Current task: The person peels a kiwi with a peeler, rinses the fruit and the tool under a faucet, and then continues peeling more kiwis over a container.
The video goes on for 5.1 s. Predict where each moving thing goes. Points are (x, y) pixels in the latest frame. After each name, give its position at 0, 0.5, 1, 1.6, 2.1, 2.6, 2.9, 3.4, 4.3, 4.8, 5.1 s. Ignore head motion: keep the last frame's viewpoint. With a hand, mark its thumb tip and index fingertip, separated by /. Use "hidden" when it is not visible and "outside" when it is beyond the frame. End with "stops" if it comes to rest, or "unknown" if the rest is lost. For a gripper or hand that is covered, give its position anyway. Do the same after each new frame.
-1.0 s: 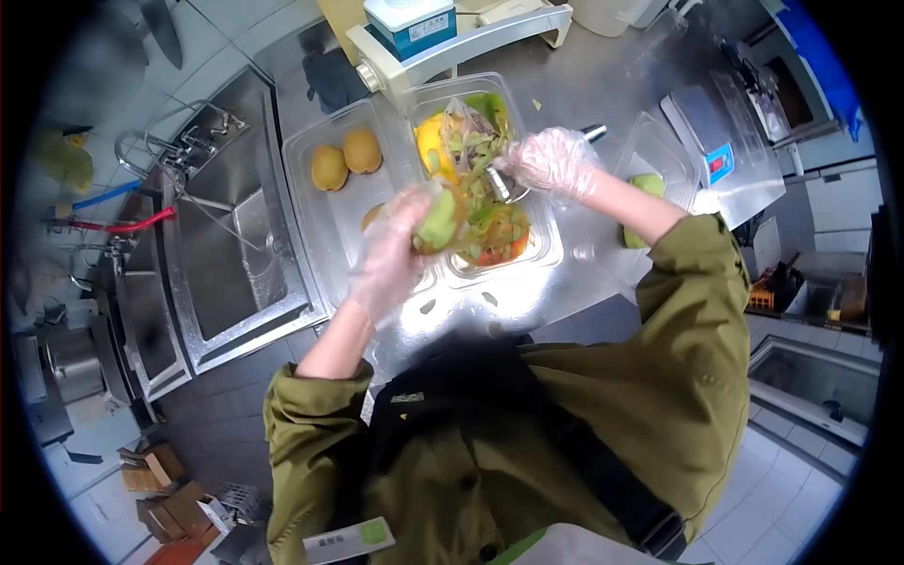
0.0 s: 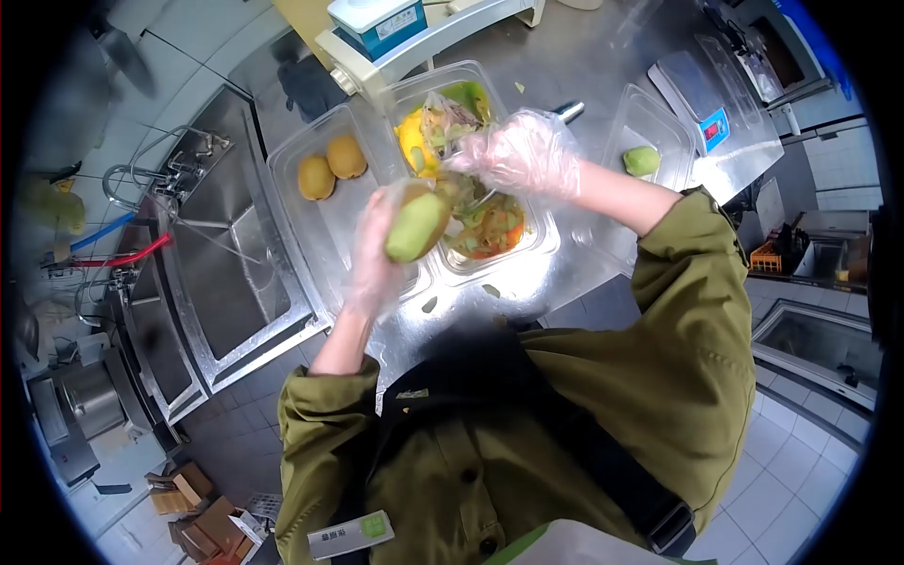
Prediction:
partly peeled kiwi: (417, 225) (421, 202) (418, 194) (419, 186) (420, 178) (398, 176) (359, 155) (383, 161) (380, 168) (364, 167) (360, 160)
metal peeler: (460, 172) (460, 175) (482, 165) (471, 184) (469, 176) (455, 184) (484, 188) (476, 169) (443, 168) (438, 177) (457, 166)
left hand: (383, 199)/(388, 177) (397, 179)/(410, 164) (383, 184)/(406, 167) (384, 184)/(399, 169) (395, 169)/(396, 166) (422, 167)/(378, 161) (365, 168)/(322, 153) (379, 159)/(330, 144) (361, 162)/(348, 156) (374, 161)/(312, 160) (384, 159)/(308, 164)
right hand: (464, 171)/(477, 156) (454, 159)/(475, 152) (470, 149)/(495, 146) (463, 158)/(487, 153) (467, 160)/(491, 156) (472, 168)/(469, 156) (485, 167)/(501, 167) (485, 152)/(501, 154) (483, 145)/(475, 137) (473, 169)/(472, 159) (476, 149)/(464, 134)

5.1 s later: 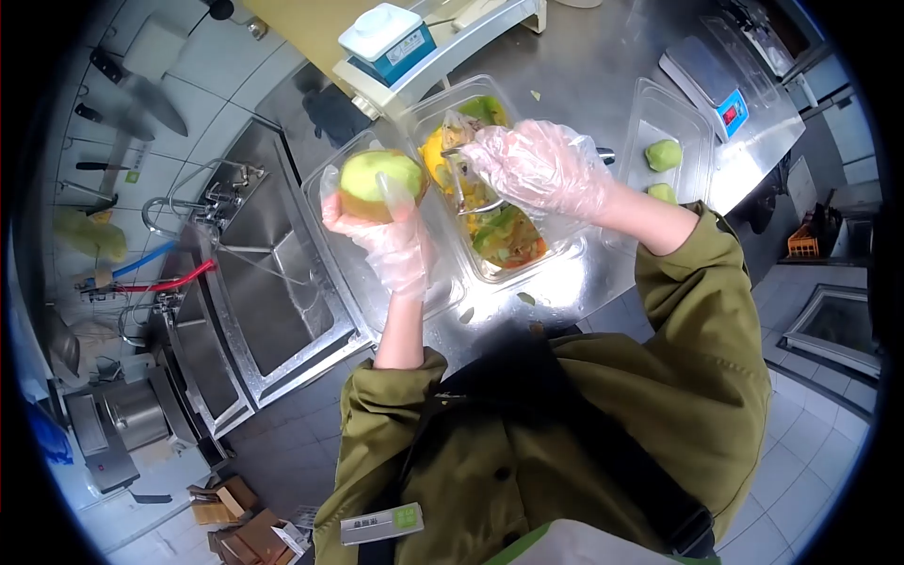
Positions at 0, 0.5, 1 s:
partly peeled kiwi: (381, 184) (372, 180) (417, 183)
metal peeler: (473, 181) (508, 214) (464, 188)
left hand: (402, 181)/(335, 190) (382, 185)/(334, 174) (408, 187)/(403, 172)
right hand: (488, 163)/(475, 149) (513, 196)/(527, 199) (491, 160)/(491, 156)

